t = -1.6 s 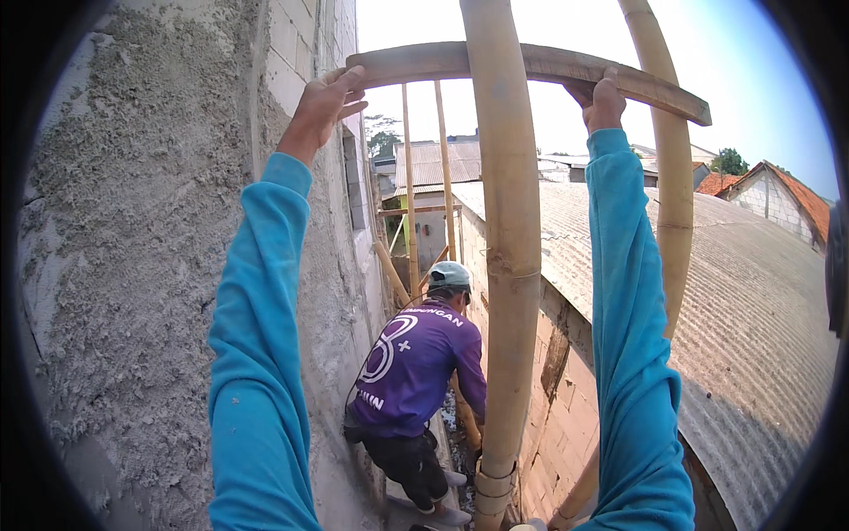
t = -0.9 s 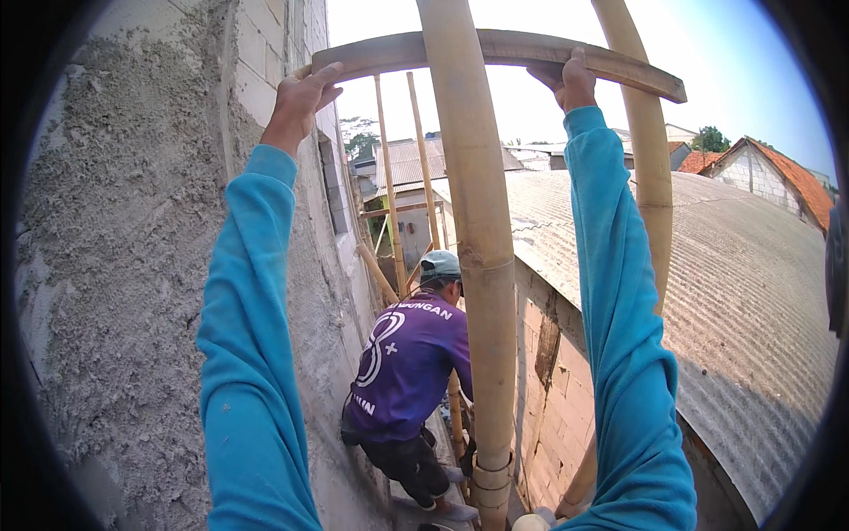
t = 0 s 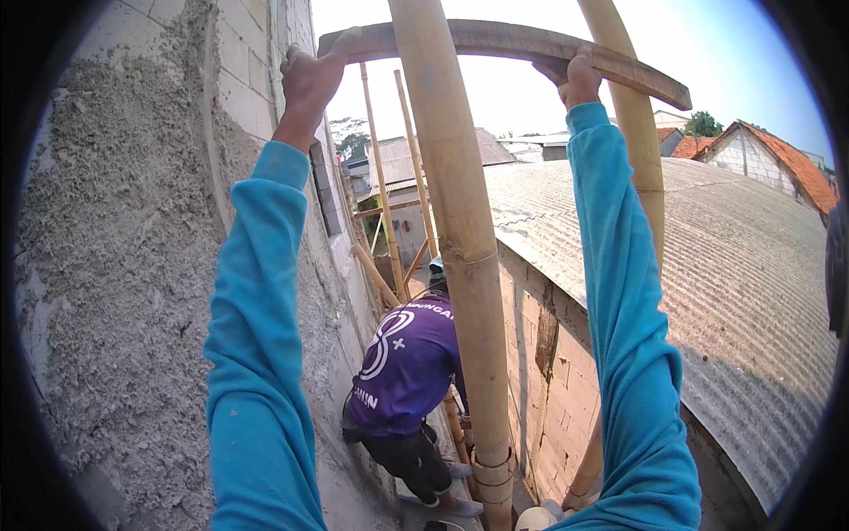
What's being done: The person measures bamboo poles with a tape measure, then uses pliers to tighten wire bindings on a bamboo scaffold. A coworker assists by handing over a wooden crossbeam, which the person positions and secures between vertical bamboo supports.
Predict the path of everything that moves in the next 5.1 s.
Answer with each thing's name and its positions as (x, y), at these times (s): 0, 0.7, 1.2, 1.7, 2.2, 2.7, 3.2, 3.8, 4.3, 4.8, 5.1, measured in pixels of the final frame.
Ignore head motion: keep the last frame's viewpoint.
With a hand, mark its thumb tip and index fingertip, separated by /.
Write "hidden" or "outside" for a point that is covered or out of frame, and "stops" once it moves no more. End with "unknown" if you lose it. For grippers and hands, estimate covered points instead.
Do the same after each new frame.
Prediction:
short wooden crossbeam: (501, 38) (490, 36) (487, 39) (483, 39) (501, 40) (508, 42) (508, 42) (505, 42) (509, 41) (497, 42) (494, 40)
left hand: (356, 36)/(294, 50) (331, 61)/(329, 71) (344, 61)/(328, 73) (348, 82)/(308, 36) (344, 69)/(356, 36) (341, 73)/(354, 40) (342, 75)/(353, 41) (340, 74)/(354, 41) (340, 73)/(351, 40) (351, 76)/(279, 65) (369, 60)/(363, 69)
right hand: (585, 47)/(573, 52) (570, 34)/(547, 38) (554, 36)/(540, 39) (552, 33)/(539, 40) (546, 37)/(529, 47) (556, 47)/(576, 68) (508, 46)/(531, 26) (505, 67)/(525, 26) (513, 57)/(522, 20) stops

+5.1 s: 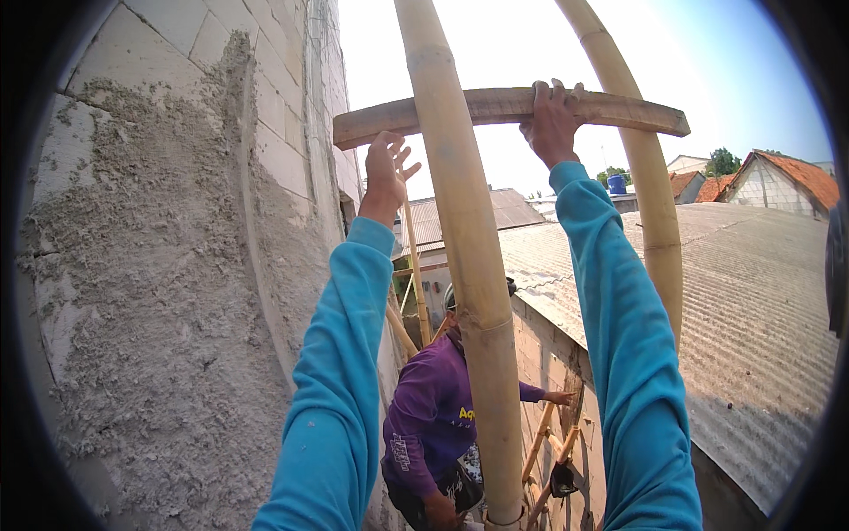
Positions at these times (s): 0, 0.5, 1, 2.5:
left hand: (395, 128)/(391, 135) (437, 98)/(428, 105) (431, 93)/(417, 124) (427, 91)/(433, 85)
right hand: (527, 120)/(535, 85) (531, 118)/(538, 88) (533, 119)/(541, 93) (546, 111)/(535, 80)

